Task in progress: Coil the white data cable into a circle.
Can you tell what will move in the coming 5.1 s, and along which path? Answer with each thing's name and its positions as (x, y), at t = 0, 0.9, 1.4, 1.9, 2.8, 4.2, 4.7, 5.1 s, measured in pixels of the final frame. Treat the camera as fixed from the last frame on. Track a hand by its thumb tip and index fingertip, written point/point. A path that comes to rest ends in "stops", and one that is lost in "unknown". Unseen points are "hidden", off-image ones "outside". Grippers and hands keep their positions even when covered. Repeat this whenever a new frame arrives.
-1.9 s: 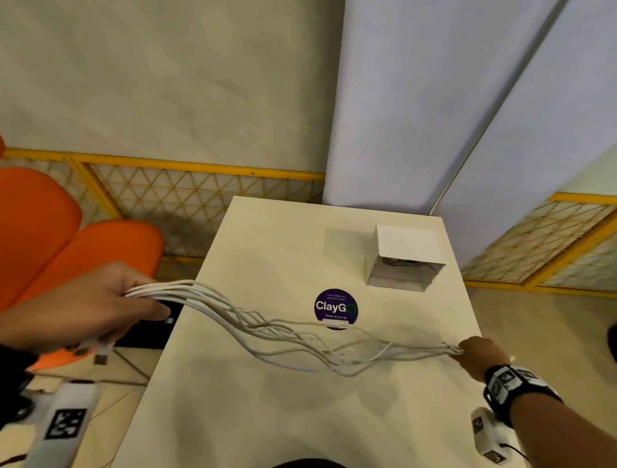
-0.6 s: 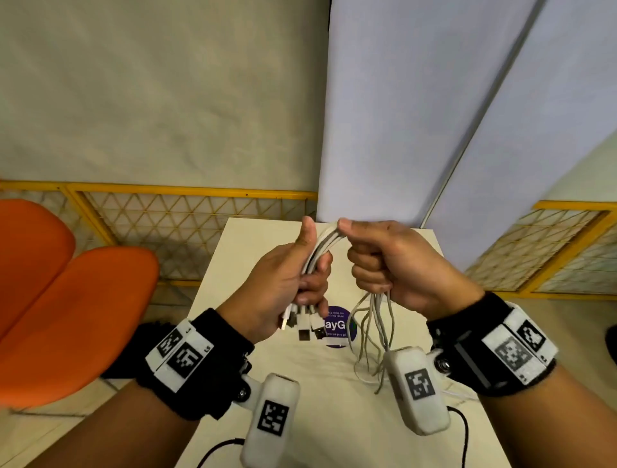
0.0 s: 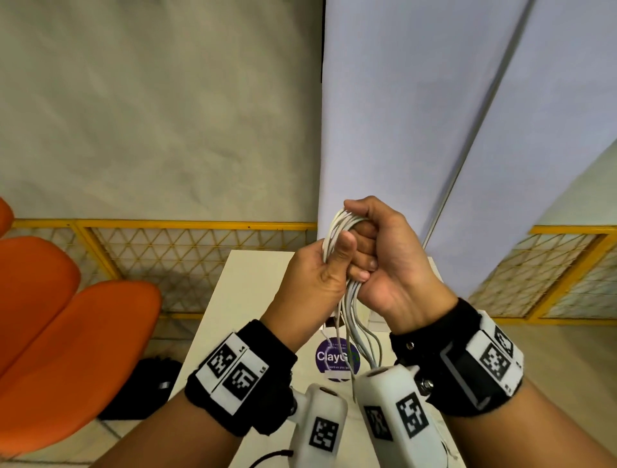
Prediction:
bundle of white data cables: (349, 294) (340, 320) (338, 312) (338, 221) (346, 268) (328, 258) (315, 261) (334, 280)
left hand: (355, 236)/(370, 268) (368, 299)/(354, 297) (375, 262)/(350, 272) (369, 258)/(360, 252) (364, 252)/(366, 257) (350, 204)/(328, 233) (339, 195)/(344, 230) (355, 241)/(338, 259)
right hand: (348, 206)/(388, 236) (323, 200)/(346, 227) (317, 197)/(352, 219) (291, 179)/(303, 199) (307, 148)/(363, 164) (349, 173)/(354, 178) (336, 292)/(373, 296) (373, 285)/(418, 276)

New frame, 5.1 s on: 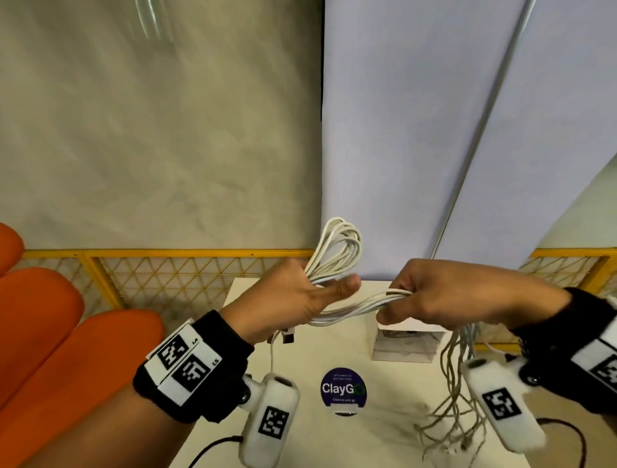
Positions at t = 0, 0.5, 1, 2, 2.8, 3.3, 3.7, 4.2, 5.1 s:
bundle of white data cables: (337, 313) (325, 294) (310, 306) (363, 328) (350, 356) (319, 340) (331, 369) (352, 349) (361, 347)
left hand: (357, 275)/(341, 292) (341, 230)/(317, 268) (340, 249)/(336, 282) (348, 369)/(318, 341) (332, 431)/(310, 417) (331, 385)/(303, 381) (357, 380)/(352, 376) (381, 415)/(362, 412) (360, 371)/(359, 377)
right hand: (375, 317)/(419, 309) (321, 352)/(311, 317) (339, 327)/(376, 339) (424, 324)/(455, 304) (418, 323)/(431, 322) (356, 337)/(381, 353) (311, 331)/(299, 347) (326, 286)/(341, 298) (347, 265)/(378, 286)

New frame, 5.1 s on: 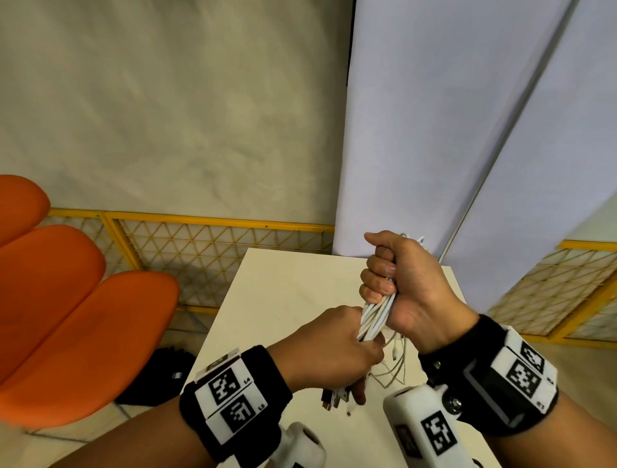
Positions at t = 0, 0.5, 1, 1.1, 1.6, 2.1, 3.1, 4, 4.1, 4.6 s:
bundle of white data cables: (374, 320) (370, 320) (368, 307) (366, 314) (351, 331) (345, 322) (318, 298) (264, 269) (275, 282) (288, 295)
left hand: (371, 344)/(369, 349) (406, 352)/(377, 355) (375, 345)/(370, 334) (372, 354)/(367, 344) (371, 367)/(365, 370) (364, 342)/(329, 356) (340, 319)/(307, 335) (264, 280)/(254, 273) (273, 300)/(260, 295) (284, 332)/(281, 314)
right hand: (366, 237)/(398, 260) (359, 233)/(392, 256) (341, 256)/(360, 274) (341, 267)/(367, 284) (332, 265)/(364, 289) (398, 237)/(393, 248) (302, 350)/(299, 295) (394, 415)/(396, 363) (372, 368)/(375, 324) (287, 334)/(275, 232)

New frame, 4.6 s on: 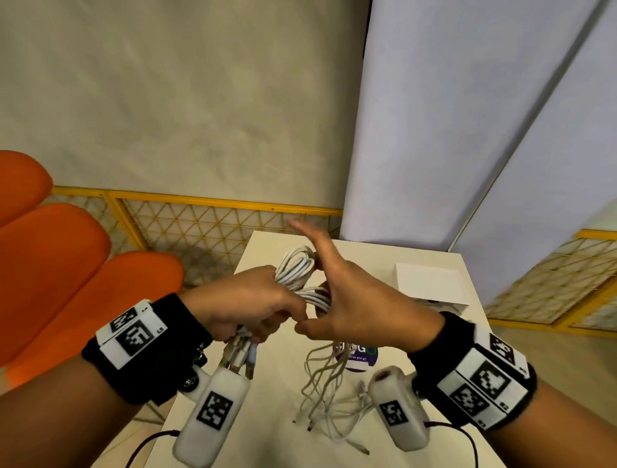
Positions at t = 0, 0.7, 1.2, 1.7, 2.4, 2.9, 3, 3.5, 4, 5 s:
bundle of white data cables: (301, 285) (317, 345) (286, 388) (354, 297) (358, 207) (376, 236) (378, 236) (375, 240) (381, 260) (367, 243)
left hand: (296, 323)/(293, 304) (310, 394)/(294, 361) (347, 406)/(334, 380) (353, 312)/(325, 314) (351, 219)/(336, 236) (373, 220)/(373, 225) (378, 219)/(382, 223) (374, 219)/(408, 222) (380, 213)/(425, 236) (402, 187)/(392, 222)
right hand: (299, 326)/(288, 217) (325, 357)/(339, 335) (330, 369)/(353, 357) (367, 313)/(415, 300) (393, 238)/(412, 289) (372, 247)/(356, 274) (372, 251)/(357, 267) (358, 259)/(365, 240) (356, 287)/(352, 283) (351, 273)/(380, 271)

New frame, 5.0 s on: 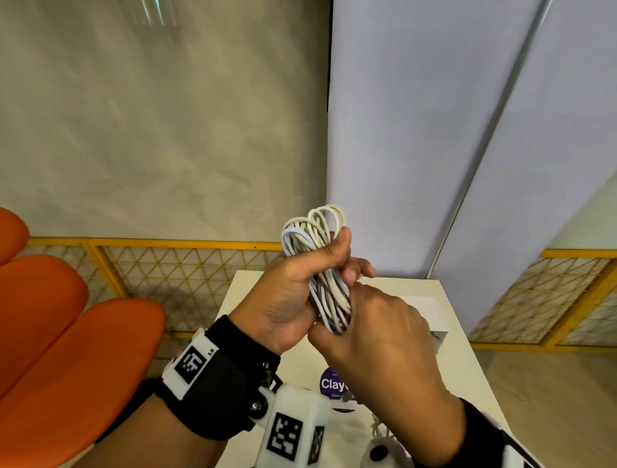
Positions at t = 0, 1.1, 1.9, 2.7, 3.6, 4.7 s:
bundle of white data cables: (326, 285) (334, 306) (339, 309) (263, 275) (296, 307) (284, 346)
left hand: (350, 234)/(344, 265) (379, 281)/(380, 233) (387, 305)/(382, 302) (297, 205)/(262, 230) (333, 251)/(300, 268) (346, 328)/(313, 319)
right hand: (315, 313)/(341, 309) (325, 371)/(331, 380) (319, 344)/(326, 333) (357, 396)/(391, 407) (287, 351)/(304, 371) (358, 369)/(402, 391)

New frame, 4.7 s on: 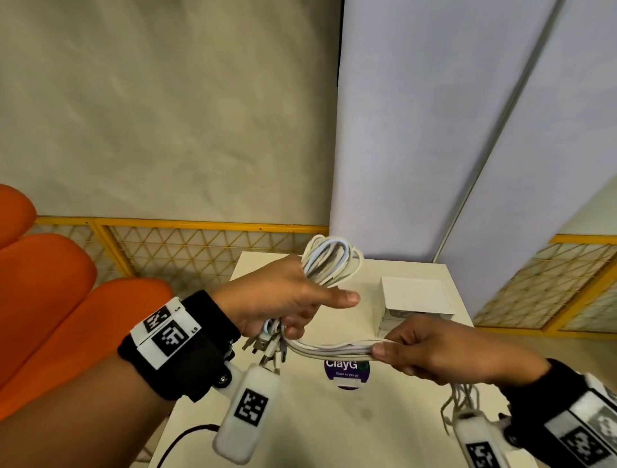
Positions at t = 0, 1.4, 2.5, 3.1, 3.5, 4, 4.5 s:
bundle of white data cables: (294, 323) (341, 370) (354, 345) (367, 346) (362, 348) (352, 339) (351, 338)
left hand: (357, 306)/(323, 296) (357, 410)/(333, 405) (385, 397)/(372, 388) (387, 408)/(380, 389) (384, 398)/(386, 380) (382, 373)/(374, 358) (353, 373)/(359, 372)
right hand: (368, 347)/(412, 369) (383, 285)/(387, 275) (329, 316)/(329, 306) (335, 271)/(359, 284) (330, 275)/(357, 291) (314, 293)/(320, 312) (319, 322)/(321, 319)

